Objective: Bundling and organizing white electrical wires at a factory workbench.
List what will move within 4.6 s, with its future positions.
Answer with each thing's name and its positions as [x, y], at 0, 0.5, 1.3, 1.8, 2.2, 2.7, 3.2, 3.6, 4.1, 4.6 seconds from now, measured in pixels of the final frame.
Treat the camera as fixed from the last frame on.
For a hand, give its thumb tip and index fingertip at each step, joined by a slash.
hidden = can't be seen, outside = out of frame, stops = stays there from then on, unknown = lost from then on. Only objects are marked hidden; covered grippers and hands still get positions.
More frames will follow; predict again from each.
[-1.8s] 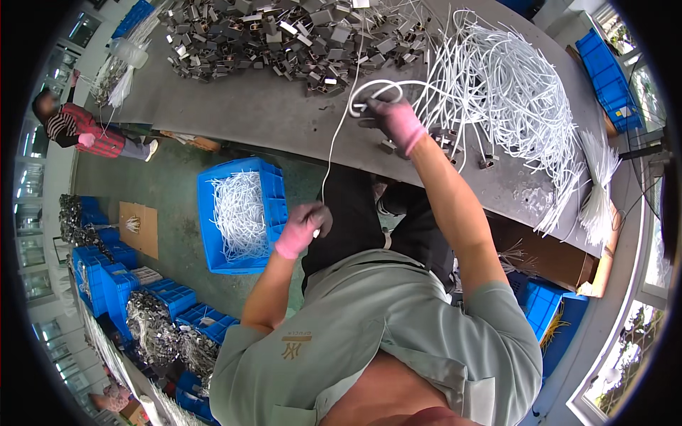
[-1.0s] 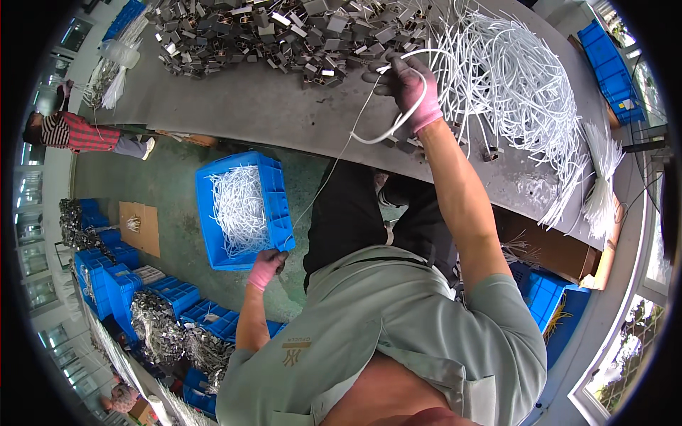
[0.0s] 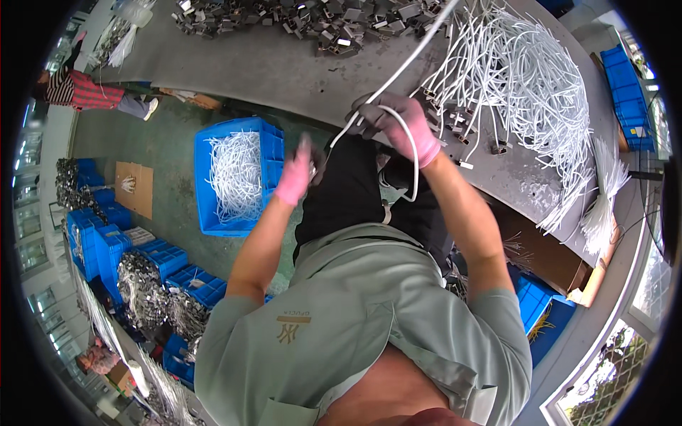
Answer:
thin wire with metal bracket: [337, 140] [426, 87] hidden hidden hidden hidden hidden hidden hidden hidden
white insulating sleeve: [405, 66] [444, 68] hidden hidden hidden hidden hidden hidden hidden hidden
white insulating sleeve: [410, 136] [443, 94] [388, 36] [373, 41] [414, 55] [453, 71] [441, 109] [425, 107] hidden hidden
thin wire with metal bracket: hidden hidden [334, 109] [336, 159] [333, 165] [346, 156] [371, 138] [401, 125] hidden hidden
bundle of white sleeved wires with brackets: [456, 77] [456, 77] [456, 77] [456, 77] [456, 77] [456, 77] [456, 77] [456, 77] [463, 83] [445, 92]
thin wire with metal bracket: hidden hidden [358, 49] [368, 34] [371, 40] stops
thin wire with metal bracket: hidden hidden [366, 33] [378, 30] [390, 37] stops
left hand: [307, 137]/[320, 163] [397, 68]/[398, 63] [333, 117]/[337, 114] [286, 216]/[284, 223] [270, 220]/[267, 230] [271, 198]/[269, 211] [335, 159]/[340, 158] [392, 121]/[400, 122] [446, 82]/[425, 59] [454, 97]/[443, 101]
right hand: [367, 114]/[363, 110] [460, 75]/[457, 70] [400, 61]/[391, 57] [377, 64]/[367, 59] [416, 69]/[408, 66] [441, 87]/[428, 86] [424, 117]/[420, 123] [425, 107]/[422, 117] [473, 101]/[477, 102] [433, 111]/[442, 115]

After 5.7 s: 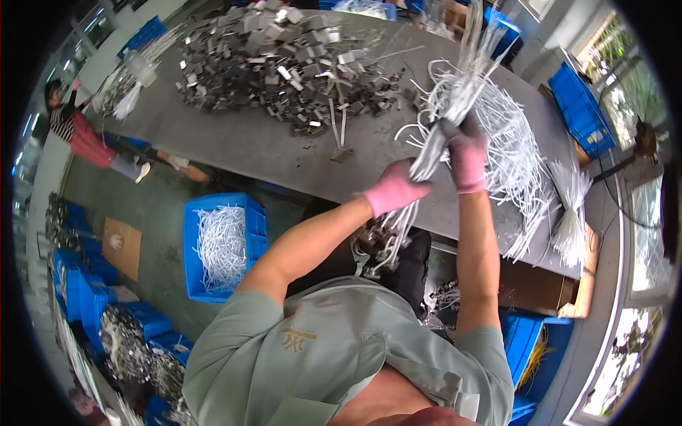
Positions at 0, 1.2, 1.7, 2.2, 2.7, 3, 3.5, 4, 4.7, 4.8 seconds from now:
bundle of white sleeved wires with brackets: [432, 154] [400, 85] [413, 97] [417, 99] [422, 95] [429, 105] [441, 126] [424, 106] stops
white zip tie: hidden hidden [544, 256] [526, 107] [397, 61] [467, 115] [480, 56] [388, 103] [433, 80] [415, 79]
left hand: [430, 186]/[426, 171] [426, 25]/[422, 37] [447, 34]/[440, 46] [448, 80]/[443, 83] [439, 92]/[446, 80] [448, 97]/[451, 81] [456, 140]/[452, 136] [419, 84]/[416, 87] [438, 97]/[436, 88] [432, 92]/[428, 88]
right hand: [447, 120]/[451, 101] [556, 219]/[559, 217] [512, 261]/[511, 264] [549, 116]/[545, 118] [506, 133]/[506, 134] [488, 124]/[484, 119] [504, 22]/[506, 28] [444, 151]/[440, 148] [436, 79]/[418, 59] [438, 81]/[428, 65]

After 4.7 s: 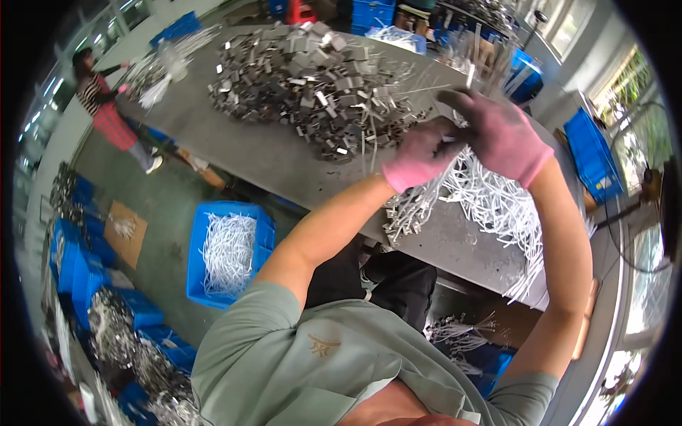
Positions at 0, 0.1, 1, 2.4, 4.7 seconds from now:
white zip tie: [458, 128] [443, 125] [450, 124] [452, 152] hidden
left hand: [461, 143]/[459, 135] [456, 139]/[452, 134] [452, 124]/[439, 113] [460, 158]/[458, 146] [410, 243]/[413, 242]
right hand: [463, 129]/[449, 108] [464, 130]/[456, 115] [458, 135]/[449, 115] [470, 158]/[465, 144] unknown

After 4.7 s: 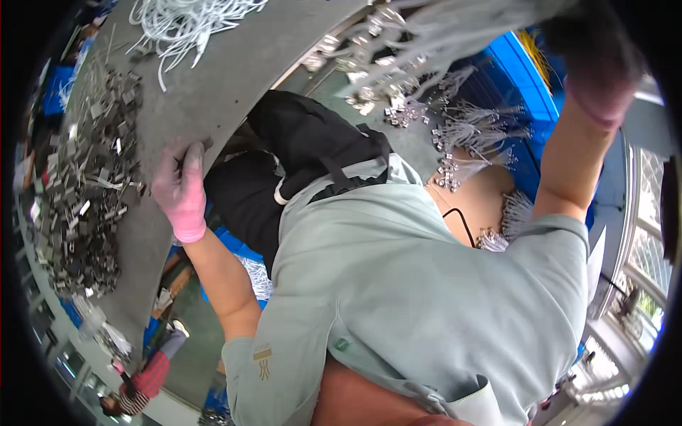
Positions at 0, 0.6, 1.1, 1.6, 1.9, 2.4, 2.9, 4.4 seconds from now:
bundle of white sleeved wires with brackets: hidden [488, 149] [441, 128] [441, 128] [441, 128] [441, 128] hidden hidden
thin wire with metal bracket: hidden hidden [102, 192] [102, 192] [102, 192] [102, 192] [102, 192] [207, 243]
small bunch of white sleeves: hidden hidden hidden hidden hidden [174, 48] [173, 80] [141, 140]
left hand: [192, 148]/[195, 140] [240, 140]/[238, 134] [250, 184]/[248, 181] [232, 229]/[231, 227] [223, 234]/[223, 234] [228, 237]/[228, 238] [141, 202]/[143, 193] [287, 278]/[301, 285]

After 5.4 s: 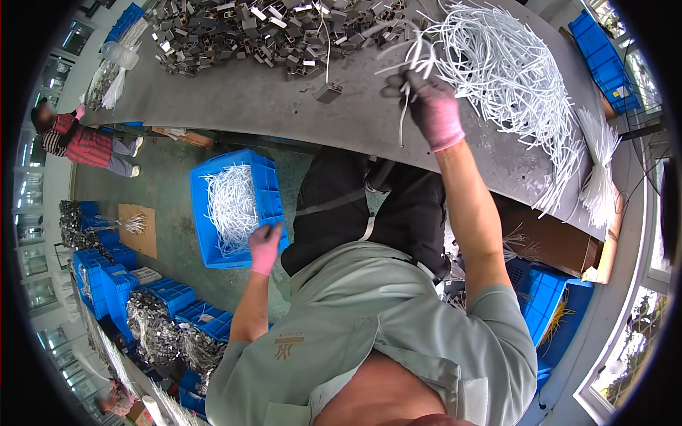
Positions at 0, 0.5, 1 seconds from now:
thin wire with metal bracket: [330, 203] [317, 166] [327, 149]
small bunch of white sleeves: [416, 59] [435, 84] [421, 68]
left hand: [280, 226]/[272, 241] [291, 178]/[286, 195] [297, 177]/[288, 191]
right hand: [410, 74]/[397, 73] [418, 96]/[412, 96] [398, 80]/[397, 84]

